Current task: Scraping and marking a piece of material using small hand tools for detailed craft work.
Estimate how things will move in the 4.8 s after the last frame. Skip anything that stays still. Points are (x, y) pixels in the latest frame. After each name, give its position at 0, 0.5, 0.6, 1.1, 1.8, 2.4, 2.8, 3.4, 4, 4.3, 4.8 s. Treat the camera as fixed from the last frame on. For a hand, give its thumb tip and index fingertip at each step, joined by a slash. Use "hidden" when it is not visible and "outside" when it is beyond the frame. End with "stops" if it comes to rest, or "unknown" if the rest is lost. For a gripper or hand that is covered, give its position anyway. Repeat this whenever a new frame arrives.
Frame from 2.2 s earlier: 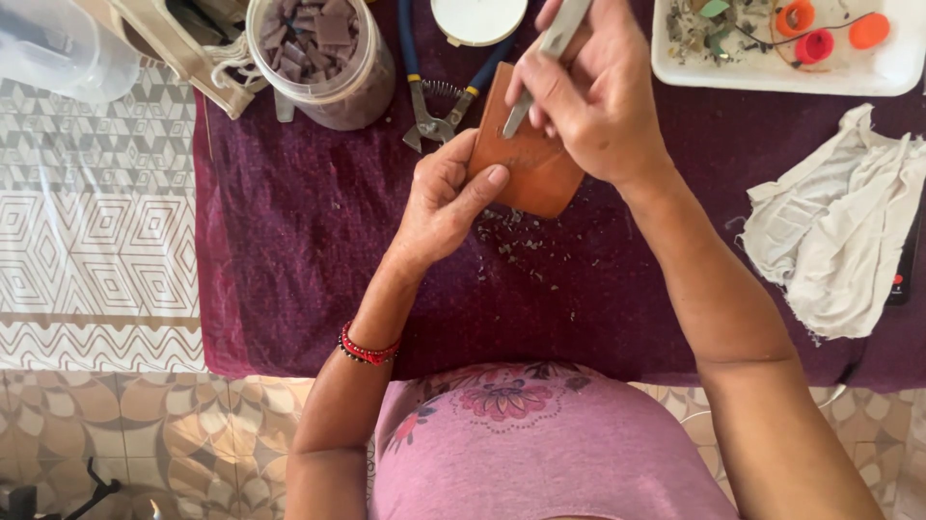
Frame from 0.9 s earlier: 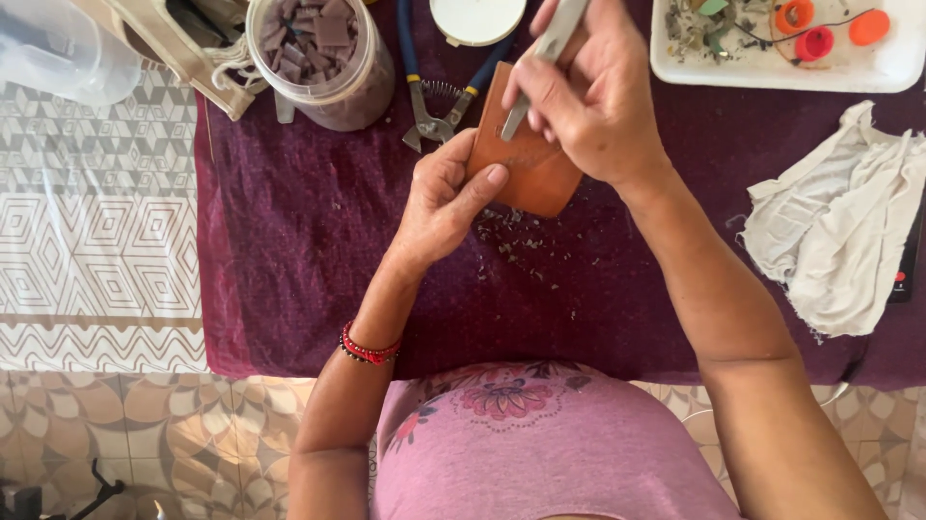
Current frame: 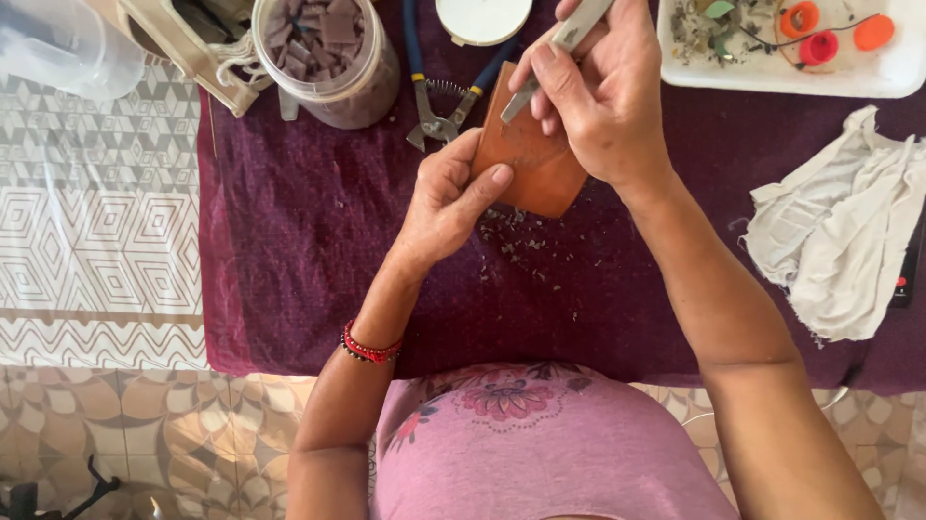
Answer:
flat metal scraping tool: (556, 52) (549, 58) (555, 61) (562, 59) (551, 95) (544, 100) (556, 90) (546, 99) (543, 101) (555, 83) (541, 105)
left hand: (506, 168)/(515, 158) (505, 169)/(518, 150) (506, 167)/(519, 144) (508, 167)/(519, 146) (528, 184)/(520, 149) (522, 176)/(520, 147) (521, 175)/(523, 137) (522, 177)/(522, 143) (521, 175)/(520, 146) (519, 174)/(519, 138) (522, 175)/(518, 150)
right hand: (536, 40)/(562, 23) (531, 41)/(554, 22) (540, 44)/(550, 32) (547, 41)/(559, 31) (523, 95)/(537, 79) (517, 106)/(530, 87) (529, 97)/(541, 80) (520, 102)/(530, 93) (516, 107)/(530, 88) (528, 84)/(542, 70) (514, 110)/(528, 95)

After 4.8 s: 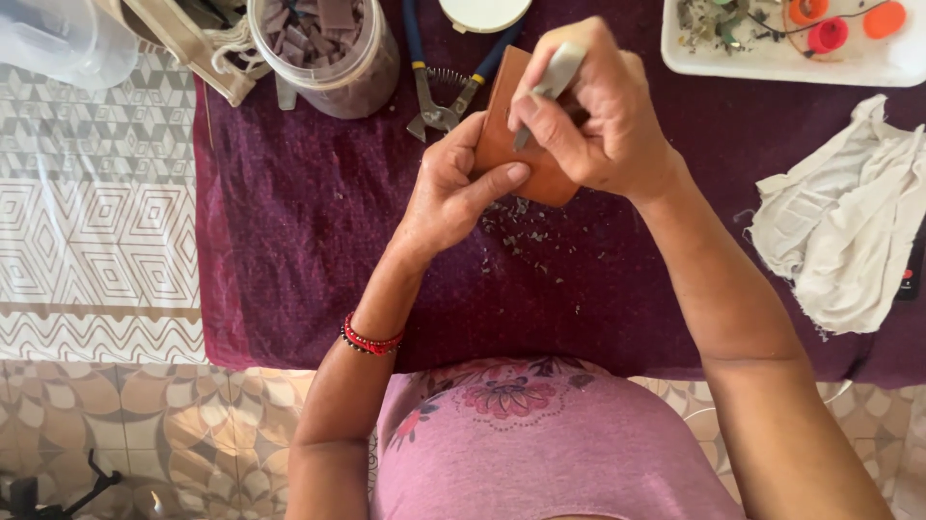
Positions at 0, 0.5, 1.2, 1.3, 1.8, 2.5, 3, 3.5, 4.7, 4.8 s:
flat metal scraping tool: (546, 91) (555, 83) (546, 90) (557, 76) (550, 84) (548, 88) (562, 67) (559, 73) (567, 70) (553, 85)
right hand: (517, 97)/(532, 81) (523, 91)/(533, 89) (511, 99)/(530, 79) (526, 83)/(538, 72) (517, 88)/(533, 76) (517, 99)/(531, 80) (535, 69)/(544, 68) (532, 71)/(542, 68) (539, 66)/(549, 63) (522, 87)/(534, 76)

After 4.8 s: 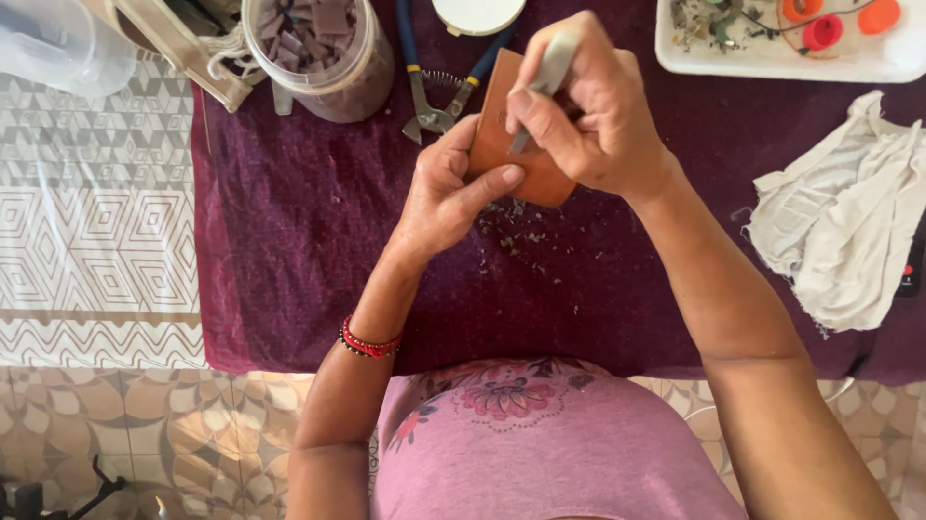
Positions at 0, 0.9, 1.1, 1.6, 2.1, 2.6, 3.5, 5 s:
flat metal scraping tool: (544, 87) (556, 83) (543, 100) (538, 104) (543, 104) (555, 82) (574, 46) (570, 50)
left hand: (519, 169)/(515, 138) (519, 165)/(517, 127) (522, 166)/(519, 126) (519, 166)/(517, 125) (523, 166)/(519, 128) (520, 166)/(519, 126) (517, 144)/(520, 138) (485, 142)/(510, 141)
right hand: (513, 89)/(525, 78) (526, 77)/(539, 71) (515, 98)/(528, 90) (507, 104)/(523, 93) (508, 106)/(526, 90) (526, 80)/(538, 69) (554, 29)/outside (547, 40)/(574, 20)

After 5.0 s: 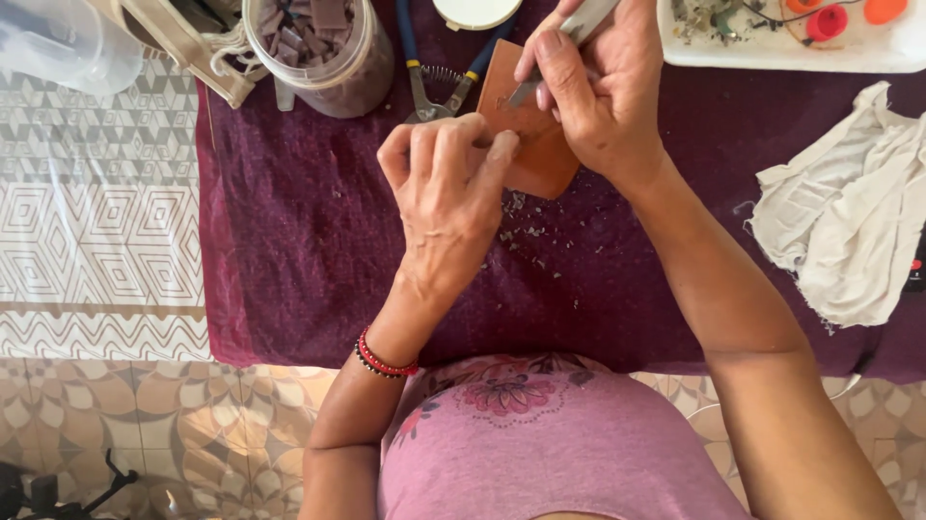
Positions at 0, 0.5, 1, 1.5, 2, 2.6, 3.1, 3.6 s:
flat metal scraping tool: (564, 40) (568, 40) (572, 40) (588, 26) (577, 36) stops
left hand: (482, 134)/(507, 133) (502, 139)/(500, 147) (474, 137)/(475, 142) (574, 191)/(538, 103) (551, 236)/(555, 210) (552, 206)/(515, 141) (576, 243)/(532, 132) (542, 183)/(511, 109)
right hand: (541, 31)/(568, 10) (543, 35)/(563, 20) (559, 26)/(573, 18) outside/(585, 19) outside/(580, 12) outside/(581, 18) outside/(577, 2) outside/(580, 20)

